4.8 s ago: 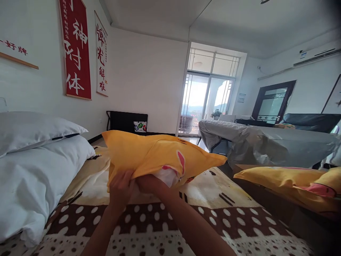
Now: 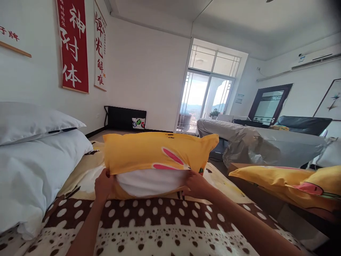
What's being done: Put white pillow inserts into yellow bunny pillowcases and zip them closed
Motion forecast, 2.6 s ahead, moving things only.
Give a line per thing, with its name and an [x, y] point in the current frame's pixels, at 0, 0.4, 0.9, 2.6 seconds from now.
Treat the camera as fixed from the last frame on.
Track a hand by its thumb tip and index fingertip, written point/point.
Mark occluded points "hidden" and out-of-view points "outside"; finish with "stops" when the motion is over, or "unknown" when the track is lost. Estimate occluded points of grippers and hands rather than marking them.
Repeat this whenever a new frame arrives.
yellow bunny pillowcase: [155, 161] [148, 191] [151, 151] [173, 169]
white pillow insert: [150, 181] [143, 166] [150, 169] [157, 183]
left hand: [112, 173]/[111, 174] [99, 161]/[97, 164] [102, 166]/[102, 167] [118, 172]/[119, 180]
right hand: [185, 189]/[189, 186] [188, 159]/[188, 162] [197, 155]/[202, 160] [195, 193]/[203, 201]

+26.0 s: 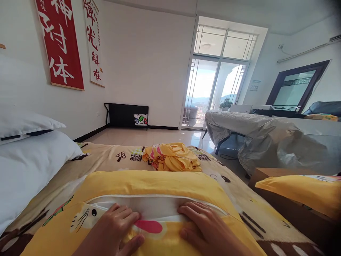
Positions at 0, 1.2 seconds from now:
left hand: [145, 237]/[143, 223] [128, 211]/[122, 216]
right hand: [181, 231]/[177, 217] [188, 225]/[187, 221]

